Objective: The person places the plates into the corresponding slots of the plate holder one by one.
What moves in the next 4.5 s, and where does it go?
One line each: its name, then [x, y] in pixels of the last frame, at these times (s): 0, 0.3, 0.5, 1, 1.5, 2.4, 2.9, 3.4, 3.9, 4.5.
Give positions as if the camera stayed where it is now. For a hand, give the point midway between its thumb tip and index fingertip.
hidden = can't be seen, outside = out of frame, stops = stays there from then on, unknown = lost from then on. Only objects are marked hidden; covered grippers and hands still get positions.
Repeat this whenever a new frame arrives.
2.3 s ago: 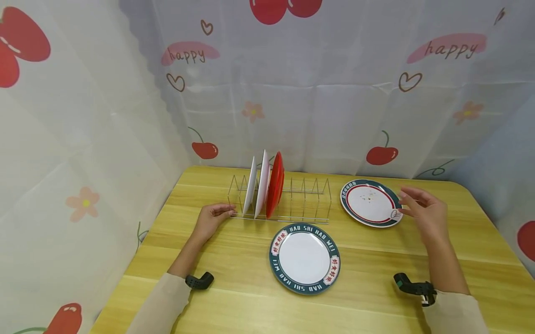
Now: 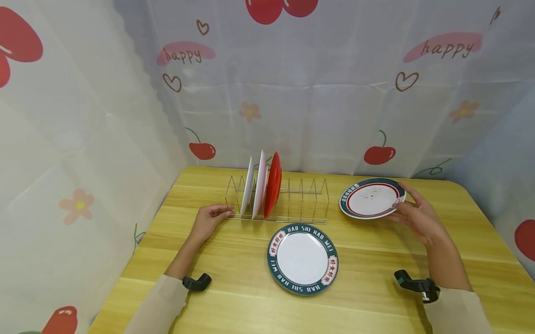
white plate with green rim and red ring: [372, 199] [375, 192] [377, 190] [376, 184] [364, 183] [310, 178] [297, 181] [289, 186] stops
right hand: [399, 192] [404, 183] [407, 180] [409, 175] [398, 171] [329, 159] [309, 163] [296, 169] [292, 172] [289, 174]

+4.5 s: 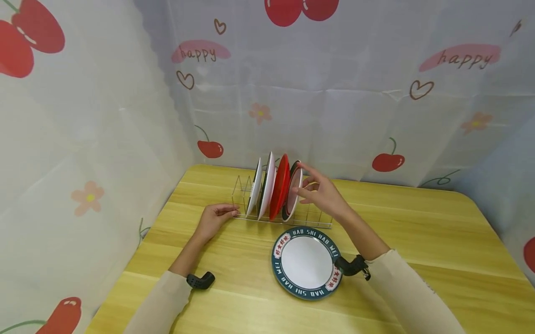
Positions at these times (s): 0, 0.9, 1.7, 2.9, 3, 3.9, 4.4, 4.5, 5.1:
white plate with green lettered rim: [307, 263] [307, 263] [307, 263] [309, 265] [309, 265] [320, 254] [333, 244] [336, 241] [346, 214]
right hand: [297, 177] [329, 214] [334, 239] [331, 244] [331, 244] [342, 230] [360, 219] [365, 217] [378, 193]

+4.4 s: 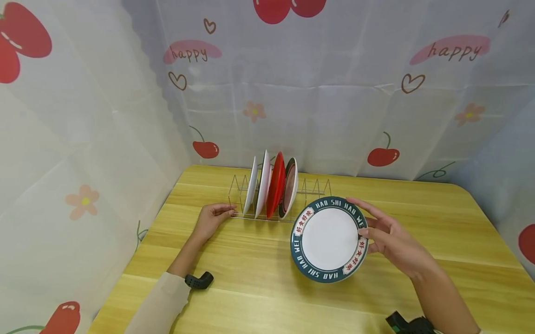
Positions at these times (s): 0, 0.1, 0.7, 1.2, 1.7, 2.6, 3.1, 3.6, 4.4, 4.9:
white plate with green lettered rim: [329, 239] [332, 236] [340, 209] [336, 192] [325, 181] [306, 185] [302, 188] stops
right hand: [356, 214] [360, 211] [372, 187] [362, 170] [344, 157] [313, 165] [308, 168] [308, 170] [319, 172] [331, 193]

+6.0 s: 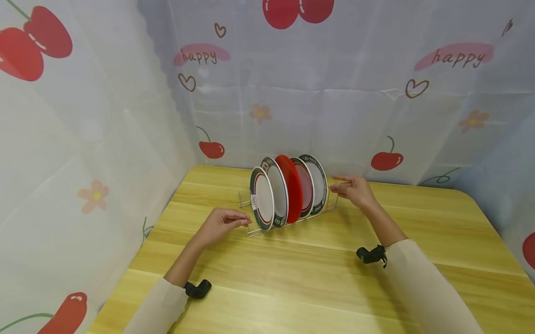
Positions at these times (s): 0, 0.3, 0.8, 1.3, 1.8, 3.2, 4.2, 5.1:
white plate with green rim and red ring: [305, 186] [309, 185] [311, 186] [311, 186] [312, 183] [317, 165] [317, 165] [311, 163]
white plate with green lettered rim: [317, 183] [321, 181] [321, 181] [322, 181] [322, 178] [314, 158] stops
wire plate rack with plates: [289, 202] [292, 204] [292, 204] [291, 204] [292, 204] [297, 208] [297, 209] [305, 210]
left hand: [250, 222] [255, 228] [236, 199] [247, 205] [248, 210] [250, 189] [270, 186] [274, 194]
right hand: [337, 181] [336, 178] [345, 179] [331, 191] [332, 188] [358, 181] [337, 200] [347, 192]

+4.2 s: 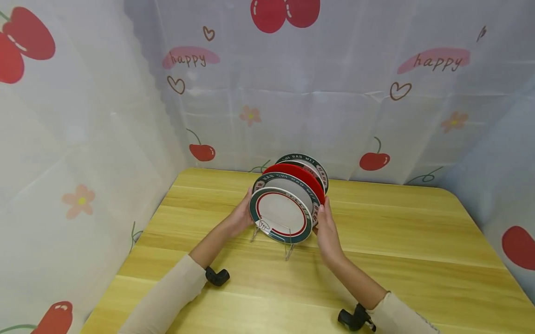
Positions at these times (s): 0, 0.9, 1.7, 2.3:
left hand: [261, 187] [265, 196] stops
right hand: [327, 200] [336, 192] stops

